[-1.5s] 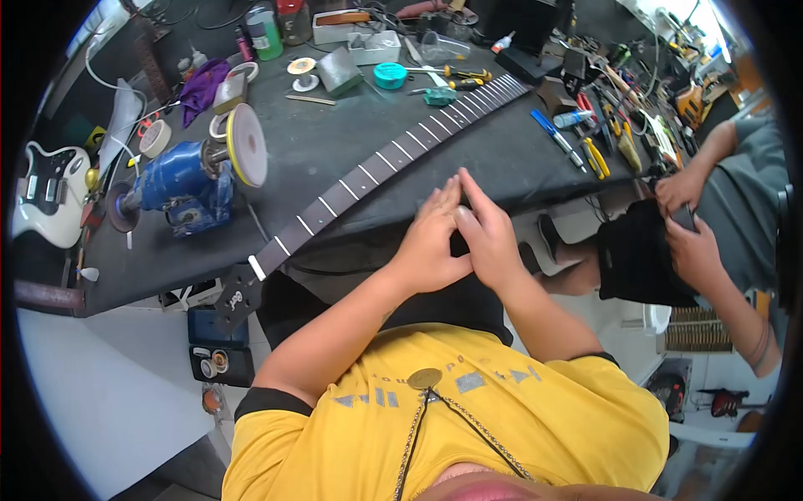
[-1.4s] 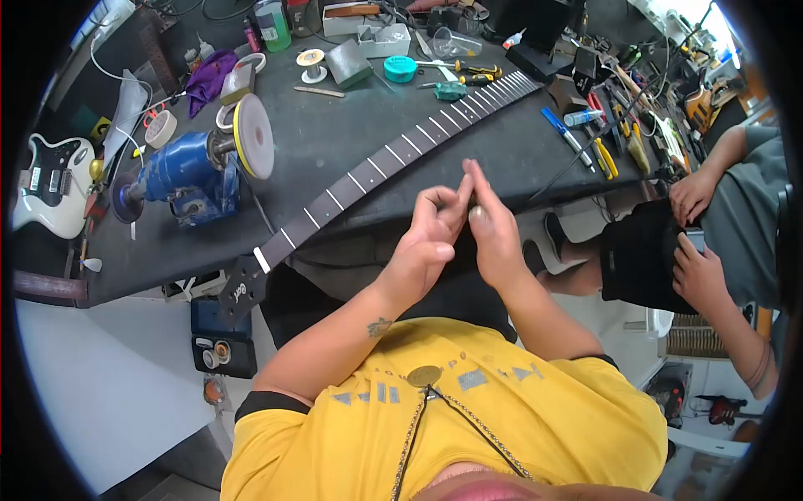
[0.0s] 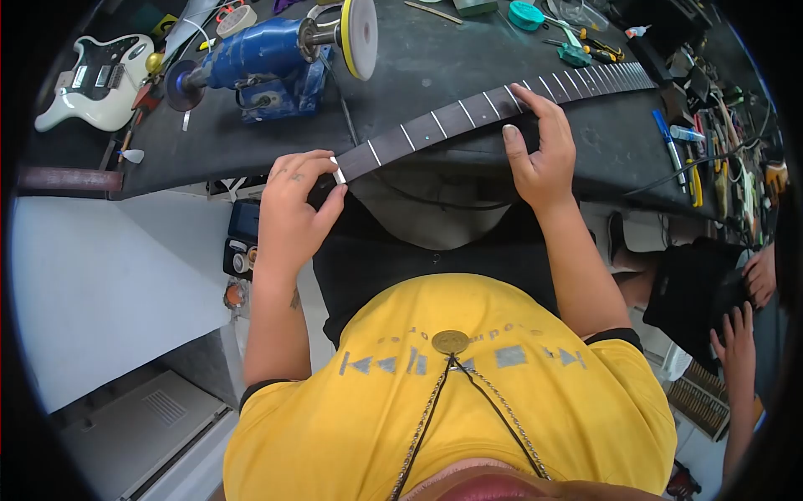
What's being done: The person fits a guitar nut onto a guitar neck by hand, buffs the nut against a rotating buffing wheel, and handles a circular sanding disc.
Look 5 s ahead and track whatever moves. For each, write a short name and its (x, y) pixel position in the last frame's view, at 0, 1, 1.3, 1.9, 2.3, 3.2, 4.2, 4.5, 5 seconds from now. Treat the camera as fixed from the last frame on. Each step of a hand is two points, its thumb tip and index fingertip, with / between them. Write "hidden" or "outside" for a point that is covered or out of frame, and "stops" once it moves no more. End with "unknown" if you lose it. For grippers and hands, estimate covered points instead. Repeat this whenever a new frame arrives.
right hand: (505, 126)/(518, 91) (497, 127)/(509, 98) (496, 127)/(507, 101) stops

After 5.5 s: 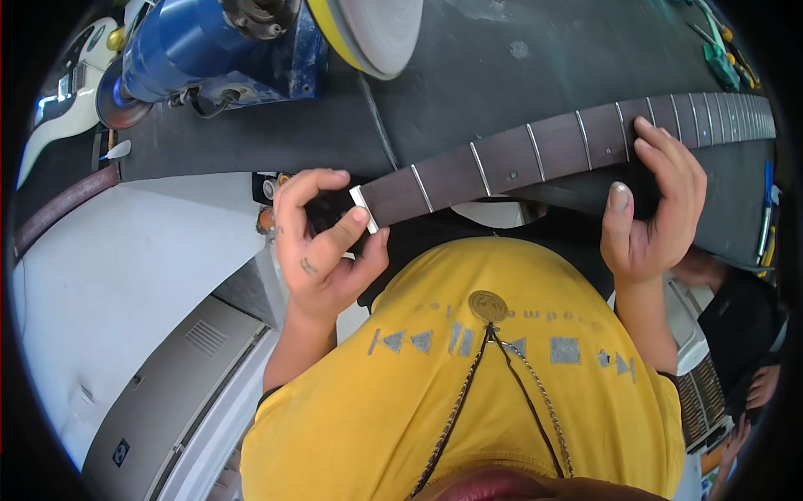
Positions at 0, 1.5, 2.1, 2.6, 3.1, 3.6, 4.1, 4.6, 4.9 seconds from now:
right hand: (618, 178)/(641, 139) (618, 171)/(642, 144) (620, 174)/(641, 144) (612, 172)/(637, 160) (616, 172)/(635, 168) (619, 173)/(637, 171) (618, 173)/(636, 168) (619, 171)/(638, 169) (615, 179)/(634, 175)

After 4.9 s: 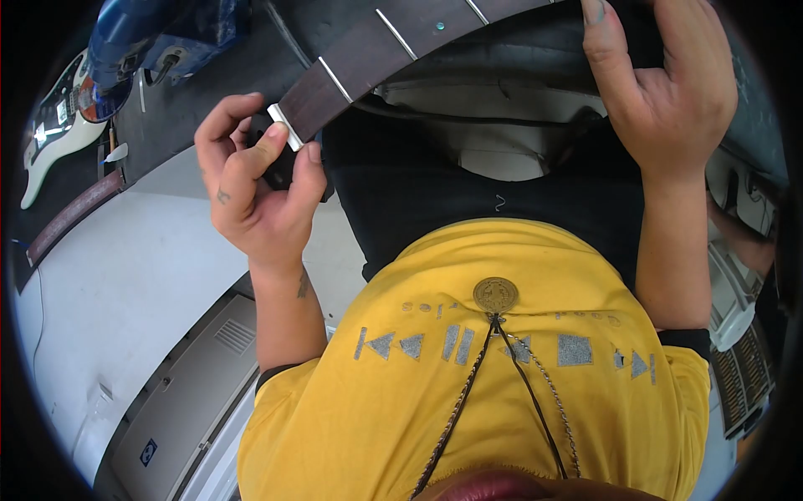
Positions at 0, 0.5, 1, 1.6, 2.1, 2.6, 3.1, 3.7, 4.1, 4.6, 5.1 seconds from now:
white guitar nut: (285, 127) (287, 128) (299, 134) (296, 131) (300, 135) (294, 132) (291, 130) (292, 126) (281, 127) (290, 166) hidden
left hand: (315, 141)/(285, 139) (314, 146)/(282, 130) (324, 162)/(290, 119) (319, 157)/(281, 108) (321, 155)/(287, 128) (314, 152)/(278, 119) (312, 149)/(277, 120) (312, 144)/(280, 131) (302, 150)/(272, 137) (334, 184)/(222, 184) unknown
right hand: (597, 4)/outside (602, 0)/outside (611, 9)/outside (608, 7)/outside (607, 5)/outside (605, 6)/outside (606, 5)/outside (609, 6)/outside (612, 5)/outside (467, 140)/(470, 47) unknown

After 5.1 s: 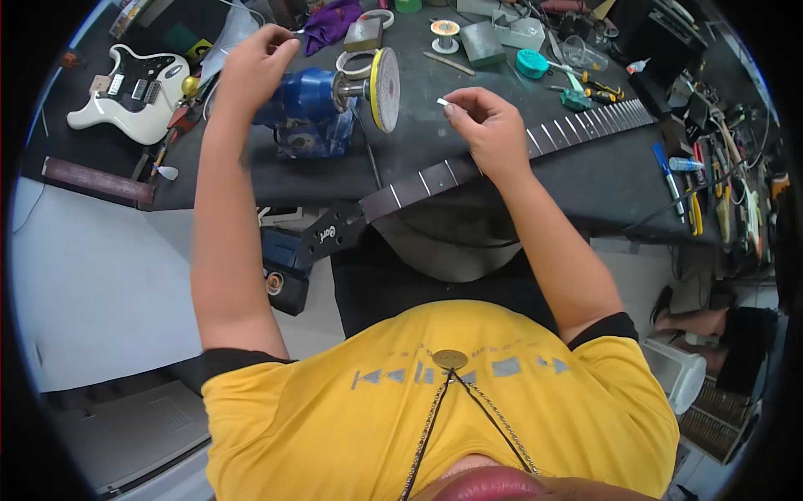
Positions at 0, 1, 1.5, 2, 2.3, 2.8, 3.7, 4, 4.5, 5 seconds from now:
white guitar nut: (445, 104) (416, 105) (408, 110) (405, 113) stops
left hand: (295, 48)/(292, 43) (330, 57)/(323, 61) (329, 58)/(319, 65) (328, 59)/(321, 62) (331, 60)/(322, 62) (326, 62)/(317, 60) (327, 62)/(319, 62) (328, 62)/(324, 62) (329, 62)/(325, 63) (326, 61)/(318, 63)
right hand: (448, 112)/(445, 108) (413, 106)/(412, 102) (408, 114)/(406, 108) (406, 116)/(405, 110) stops

